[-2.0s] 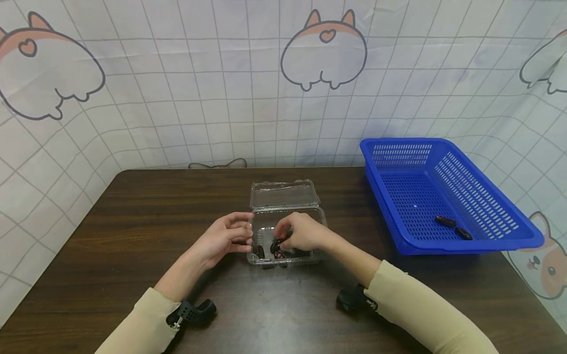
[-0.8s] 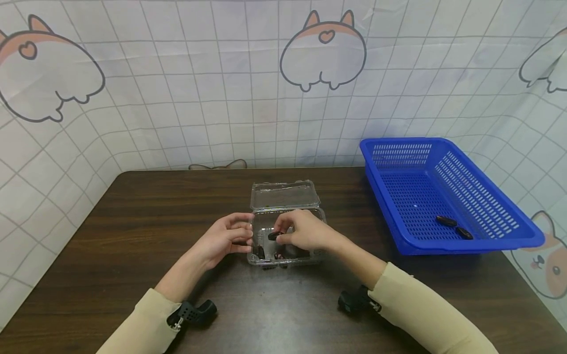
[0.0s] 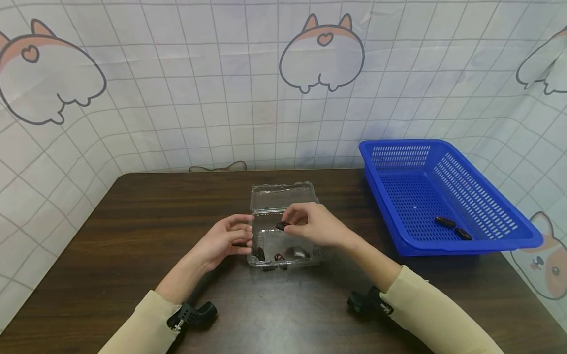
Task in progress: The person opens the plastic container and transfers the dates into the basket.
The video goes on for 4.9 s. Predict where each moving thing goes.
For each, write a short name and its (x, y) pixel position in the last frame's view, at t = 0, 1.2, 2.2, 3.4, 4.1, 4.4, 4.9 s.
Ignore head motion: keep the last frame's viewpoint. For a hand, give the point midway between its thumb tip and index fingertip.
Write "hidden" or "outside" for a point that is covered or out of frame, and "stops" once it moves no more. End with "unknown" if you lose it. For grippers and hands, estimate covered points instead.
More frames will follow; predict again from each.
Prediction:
dark red date: (283, 225) (310, 210) (341, 200) (387, 196) (406, 198) (405, 205) (403, 218)
right hand: (283, 225) (310, 210) (341, 200) (385, 194) (404, 197) (405, 198) (389, 195)

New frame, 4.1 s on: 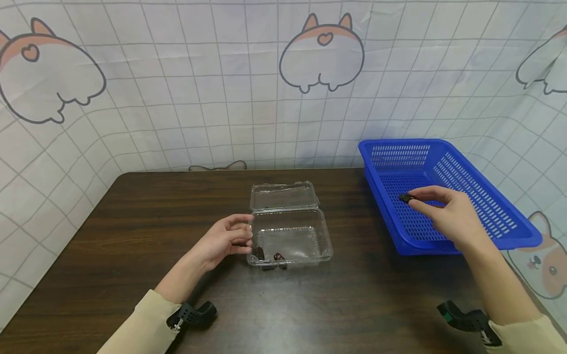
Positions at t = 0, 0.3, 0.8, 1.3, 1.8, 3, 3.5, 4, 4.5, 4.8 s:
dark red date: (406, 198) (404, 205) (402, 218) stops
dark red date: (279, 258) (279, 258) (279, 258) (279, 258) (279, 258) (279, 258) (278, 258) (279, 253) (278, 244) (281, 238)
right hand: (404, 197) (405, 197) (388, 195) (354, 201) (323, 214) (279, 249) (278, 255) (279, 251) (278, 242) (279, 236)

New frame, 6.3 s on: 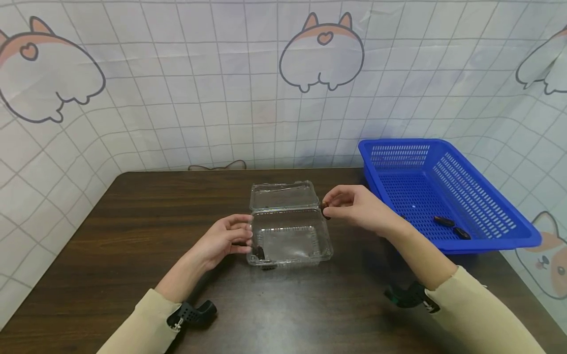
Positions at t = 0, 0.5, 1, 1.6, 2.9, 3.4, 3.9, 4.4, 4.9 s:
dark red date: (326, 212) (350, 204) (369, 202) (387, 203) hidden hidden hidden (408, 232) (408, 232)
right hand: (321, 207) (345, 200) (362, 200) (383, 200) (396, 206) (371, 204) (341, 207) (308, 222) (285, 231)

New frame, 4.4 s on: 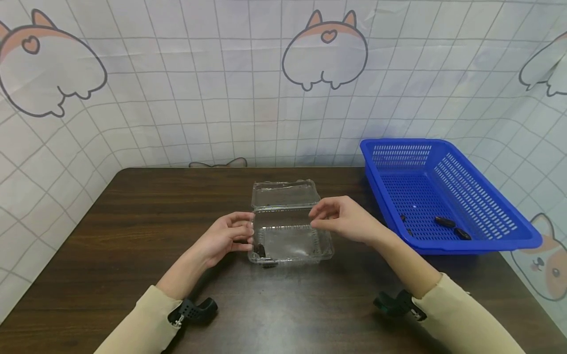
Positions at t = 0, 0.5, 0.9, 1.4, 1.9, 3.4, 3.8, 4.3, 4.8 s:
dark red date: (260, 251) (260, 251) (260, 251) (260, 251) (263, 250) (264, 247) (272, 240) (289, 227) (303, 214)
right hand: (309, 220) (285, 230) (274, 235) (266, 244) (263, 247) (264, 245) (273, 232) (290, 220) (304, 208)

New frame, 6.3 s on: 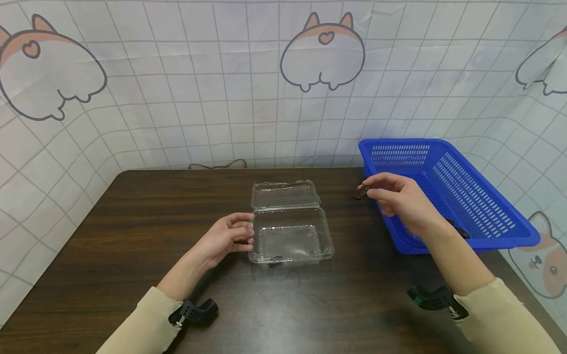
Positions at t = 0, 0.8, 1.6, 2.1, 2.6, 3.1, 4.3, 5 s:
dark red date: (361, 193) (400, 192) hidden hidden hidden hidden hidden hidden
right hand: (360, 188) (400, 187) (410, 189) (365, 192) (310, 212) (280, 235) (276, 249) (279, 252)

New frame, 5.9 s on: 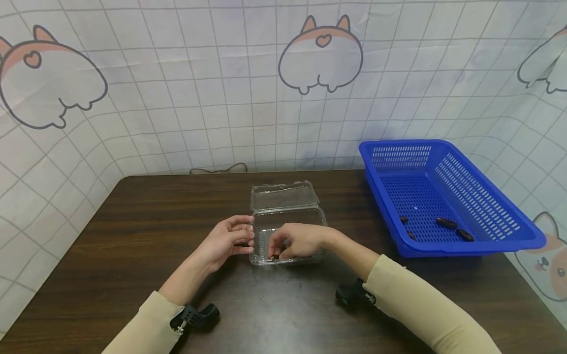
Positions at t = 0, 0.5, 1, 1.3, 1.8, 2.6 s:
dark red date: (276, 257) (277, 238) (284, 225) (293, 221) (309, 215) hidden
right hand: (275, 255) (276, 235) (284, 222) (291, 218) (307, 213) unknown

